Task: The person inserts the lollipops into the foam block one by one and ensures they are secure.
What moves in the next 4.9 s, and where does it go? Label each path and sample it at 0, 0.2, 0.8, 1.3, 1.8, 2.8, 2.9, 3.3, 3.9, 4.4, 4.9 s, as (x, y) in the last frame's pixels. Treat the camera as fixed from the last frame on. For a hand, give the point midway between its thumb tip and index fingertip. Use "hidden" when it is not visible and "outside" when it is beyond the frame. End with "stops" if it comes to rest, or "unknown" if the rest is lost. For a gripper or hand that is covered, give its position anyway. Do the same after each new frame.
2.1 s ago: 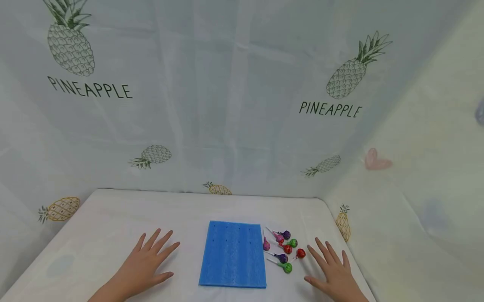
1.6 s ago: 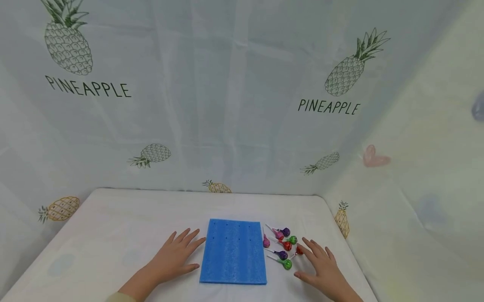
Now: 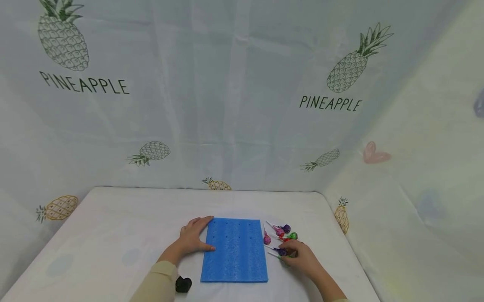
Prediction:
purple lollipop: (282, 252) (282, 251) (280, 251) (282, 247) (265, 239) (236, 226) (234, 225) (225, 218) (218, 217) (216, 218) (214, 220)
right hand: (281, 257) (282, 258) (281, 257) (283, 252) (266, 241) (238, 227) (236, 225) (226, 220) (219, 219) (217, 220) (213, 222)

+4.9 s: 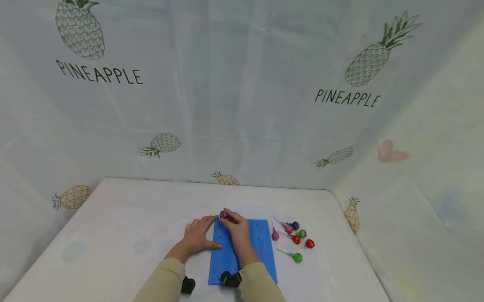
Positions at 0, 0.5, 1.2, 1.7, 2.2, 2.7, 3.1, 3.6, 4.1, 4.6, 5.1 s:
right hand: (222, 216) (222, 217) (222, 217) (222, 218) (223, 219) (236, 225) (248, 235) (267, 241) (274, 242) (271, 243) (271, 246)

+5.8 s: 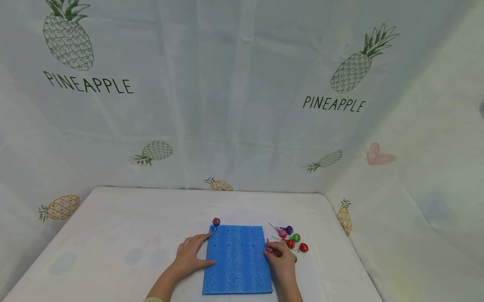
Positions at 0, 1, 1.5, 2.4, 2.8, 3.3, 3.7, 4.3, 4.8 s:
pink lollipop: (269, 247) (259, 238) (250, 236) (242, 225) (241, 226) (240, 227) (239, 227) (231, 223) (229, 222)
right hand: (267, 252) (259, 241) (248, 239) (241, 227) (241, 228) (240, 231) (239, 230) (231, 226) (229, 225)

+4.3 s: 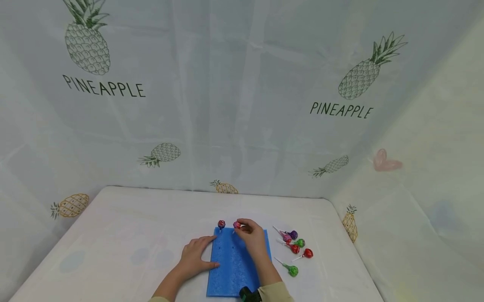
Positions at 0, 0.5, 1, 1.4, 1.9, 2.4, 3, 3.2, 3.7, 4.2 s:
right hand: (237, 228) (234, 227) (232, 227) (233, 228) (234, 228) (240, 230) (259, 243) (267, 249) (286, 257) (300, 266)

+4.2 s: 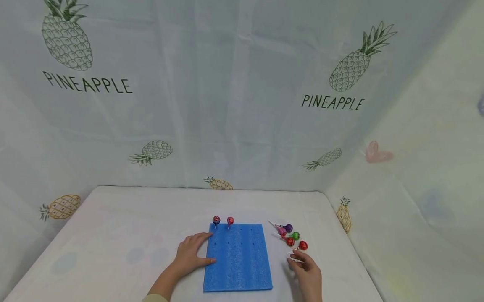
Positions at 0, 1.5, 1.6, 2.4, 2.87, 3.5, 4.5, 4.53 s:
green lollipop: hidden (295, 267) (295, 267) (282, 262) (271, 254) (262, 242) (254, 226) (254, 226)
right hand: (294, 259) (297, 273) (297, 272) (278, 267) (266, 261) (258, 245) (253, 228) (253, 228)

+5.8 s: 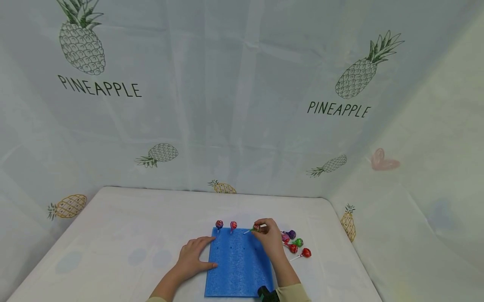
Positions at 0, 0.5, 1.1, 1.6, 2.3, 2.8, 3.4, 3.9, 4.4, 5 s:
green lollipop: (256, 228) (254, 227) (249, 226) stops
right hand: (255, 232) (252, 230) (248, 228) (245, 229) (245, 230) (246, 230) (256, 236) (274, 247) (288, 251) (296, 254)

